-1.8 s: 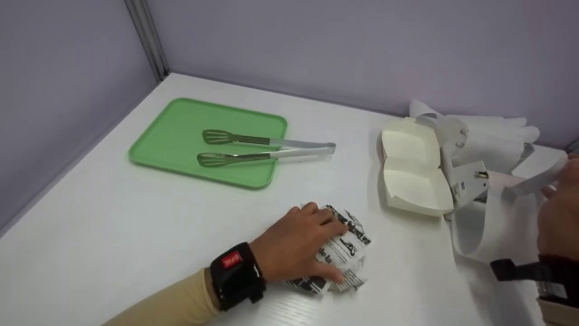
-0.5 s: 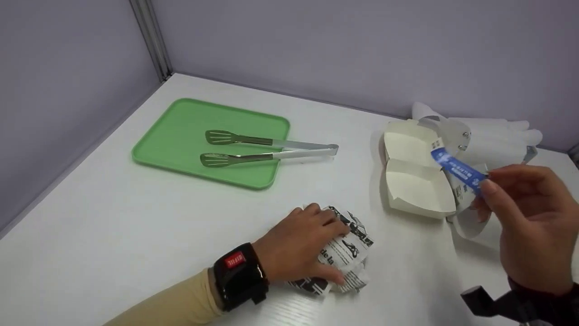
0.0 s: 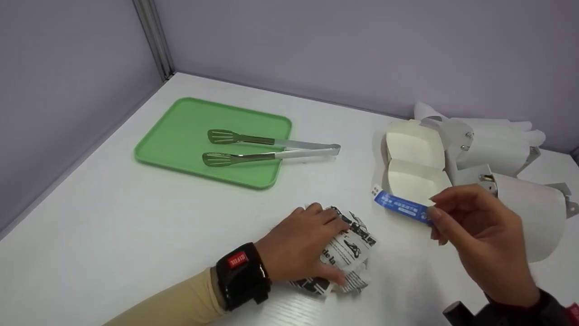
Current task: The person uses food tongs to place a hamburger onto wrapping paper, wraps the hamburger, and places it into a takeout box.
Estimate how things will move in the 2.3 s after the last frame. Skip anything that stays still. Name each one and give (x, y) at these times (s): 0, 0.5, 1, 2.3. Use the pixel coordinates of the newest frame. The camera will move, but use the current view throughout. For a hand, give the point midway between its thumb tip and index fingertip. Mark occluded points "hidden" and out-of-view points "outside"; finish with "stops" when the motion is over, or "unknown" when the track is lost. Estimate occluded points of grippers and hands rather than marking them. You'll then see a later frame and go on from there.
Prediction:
blue sticker label: (403, 206) (374, 235) (365, 243) (362, 252)
right hand: (432, 205) (398, 226) (383, 233) (378, 259)

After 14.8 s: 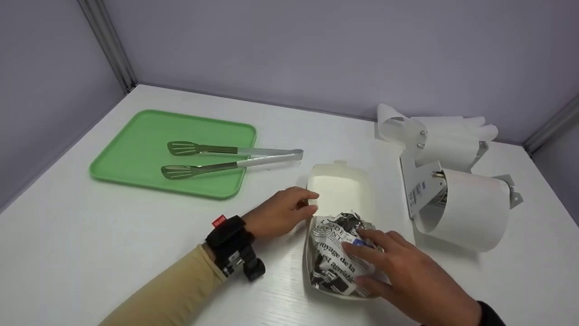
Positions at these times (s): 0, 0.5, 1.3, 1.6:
white and red clamshell takeout box: (342, 225) (342, 221) (348, 227) (350, 234)
left hand: (318, 200) (317, 197) (315, 206) (314, 215)
right hand: (347, 263) (345, 262) (342, 257) (343, 251)

